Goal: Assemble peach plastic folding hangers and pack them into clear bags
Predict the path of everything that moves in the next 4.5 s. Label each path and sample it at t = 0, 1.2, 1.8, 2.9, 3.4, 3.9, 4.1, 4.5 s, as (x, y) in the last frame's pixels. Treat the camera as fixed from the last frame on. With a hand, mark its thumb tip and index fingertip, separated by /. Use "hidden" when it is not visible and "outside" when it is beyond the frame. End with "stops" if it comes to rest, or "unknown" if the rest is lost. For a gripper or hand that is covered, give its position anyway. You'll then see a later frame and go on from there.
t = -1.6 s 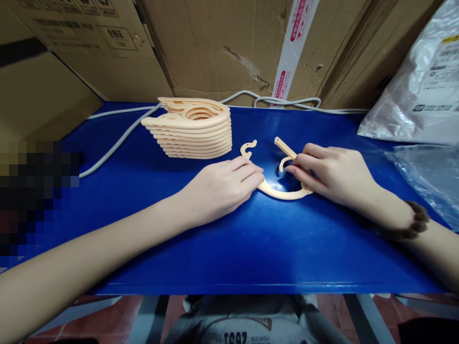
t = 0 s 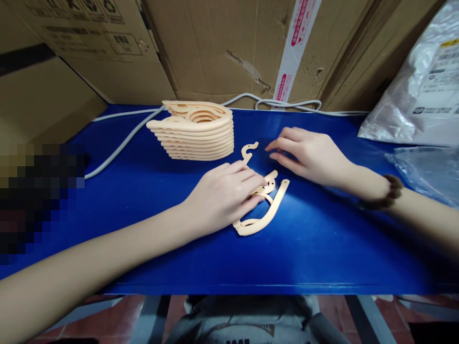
peach folding hanger: (260, 205) (249, 186) (259, 185) (261, 180) (264, 180) stops
small peach hanger arm piece: (248, 152) (315, 149) (327, 151) (291, 169) (290, 175) (291, 179) (290, 179) (287, 180)
left hand: (263, 194)/(263, 186) (242, 166)/(239, 170) (269, 198)/(271, 176) (267, 190)/(260, 192) stops
right hand: (271, 156)/(266, 151) (324, 132)/(329, 134) (316, 138)/(310, 139) (294, 175)/(281, 161) (289, 179)/(290, 190) (286, 186)/(287, 191) (287, 186)/(286, 186) (288, 186)/(287, 182)

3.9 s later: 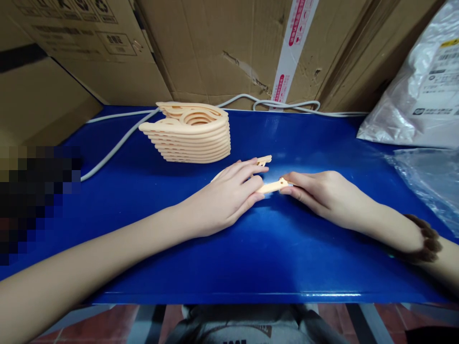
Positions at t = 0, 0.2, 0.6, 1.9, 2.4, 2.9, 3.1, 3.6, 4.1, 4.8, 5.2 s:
peach folding hanger: (261, 184) (261, 186) (260, 187) (264, 195) (264, 197) (245, 192) (244, 194) (245, 197) (244, 197) (242, 199) (251, 207)
small peach hanger arm piece: (288, 183) (287, 183) (284, 184) (301, 200) (301, 201) (286, 214) (285, 218) (287, 219) (287, 217) (288, 222) (294, 217)
left hand: (262, 195)/(262, 194) (261, 196)/(261, 196) (263, 195)/(260, 196) (264, 205)/(262, 209) (261, 207)/(260, 208) (273, 215)/(267, 215) (274, 217)/(266, 220) (279, 220)/(267, 224) (280, 221)/(268, 224) (282, 225)/(273, 230) (279, 229)/(265, 220)
right hand: (283, 190)/(284, 194) (284, 190)/(283, 189) (285, 189)/(285, 185) (284, 204)/(296, 206) (284, 208)/(291, 209) (276, 218)/(279, 210) (276, 221)/(276, 215) (278, 225)/(285, 229) (276, 225)/(285, 229) (275, 232)/(287, 234) (279, 229)/(283, 231)

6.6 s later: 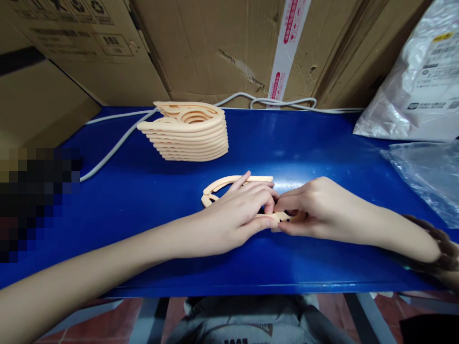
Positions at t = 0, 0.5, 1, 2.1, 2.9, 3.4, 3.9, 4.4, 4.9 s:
peach folding hanger: (238, 196) (238, 197) (237, 197) (257, 188) (257, 188) (256, 184) stops
small peach hanger arm piece: (285, 217) (284, 219) (287, 219) (298, 191) (302, 177) (293, 178) (292, 180) (292, 181) (286, 184)
left hand: (282, 220)/(271, 223) (280, 221)/(276, 224) (283, 225)/(271, 226) (272, 206)/(259, 206) (271, 202)/(255, 203) (266, 196)/(250, 197) (265, 195)/(252, 197) stops
right hand: (275, 224)/(285, 226) (274, 229)/(283, 229) (274, 238)/(284, 238) (291, 205)/(310, 207) (292, 194)/(290, 185) (288, 174)/(287, 190) (281, 192)/(289, 199) (278, 189)/(288, 200) (281, 193)/(289, 193)

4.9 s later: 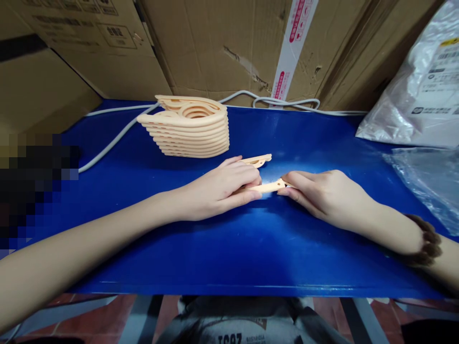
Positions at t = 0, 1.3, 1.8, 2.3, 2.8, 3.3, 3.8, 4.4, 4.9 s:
peach folding hanger: (257, 183) (258, 188) (258, 191) (251, 211) (253, 203) (252, 196) (250, 202) (251, 201) (252, 193)
small peach hanger arm piece: (287, 183) (296, 195) (298, 200) (307, 235) (295, 194) (279, 175) (263, 205) (258, 206) hidden
left hand: (263, 193)/(251, 198) (264, 199)/(250, 203) (263, 202)/(250, 206) (257, 200)/(260, 195) (257, 189)/(259, 181) (254, 186)/(255, 174) (254, 185)/(257, 176) (256, 187)/(260, 177) (243, 174)/(257, 176)
right hand: (282, 192)/(289, 194) (281, 196)/(286, 197) (281, 199)/(287, 202) (283, 270)/(312, 239) (276, 239)/(277, 210) (272, 208)/(283, 181) (271, 224)/(266, 209) (278, 217)/(260, 213) (284, 205)/(262, 207)

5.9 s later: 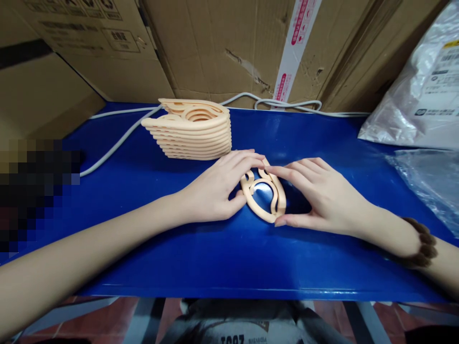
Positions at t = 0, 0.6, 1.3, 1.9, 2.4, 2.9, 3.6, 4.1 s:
peach folding hanger: (263, 193) (266, 186) (269, 179) (195, 103) (196, 108) stops
left hand: (245, 190)/(266, 170) (260, 202)/(269, 160) (262, 199)/(268, 155) (189, 137)/(186, 56) (187, 136)/(189, 68) (184, 123)/(185, 70) (169, 105)/(168, 94) (173, 104)/(167, 90)
right hand: (274, 225)/(265, 169) (280, 187)/(281, 169) (291, 168)/(307, 191) (278, 195)/(270, 174) stops

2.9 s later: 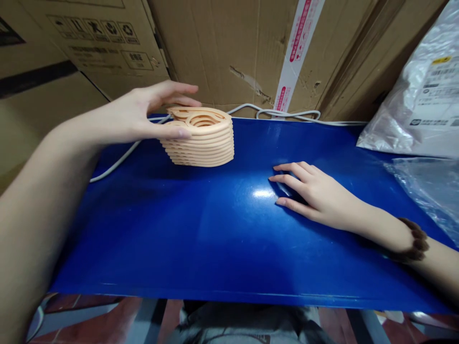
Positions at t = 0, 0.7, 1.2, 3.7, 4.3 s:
clear plastic bag: (430, 189) (430, 189) (430, 189) hidden (336, 207)
left hand: (190, 135)/(192, 88) (177, 118)/(176, 107) (181, 117)/(175, 104) unknown

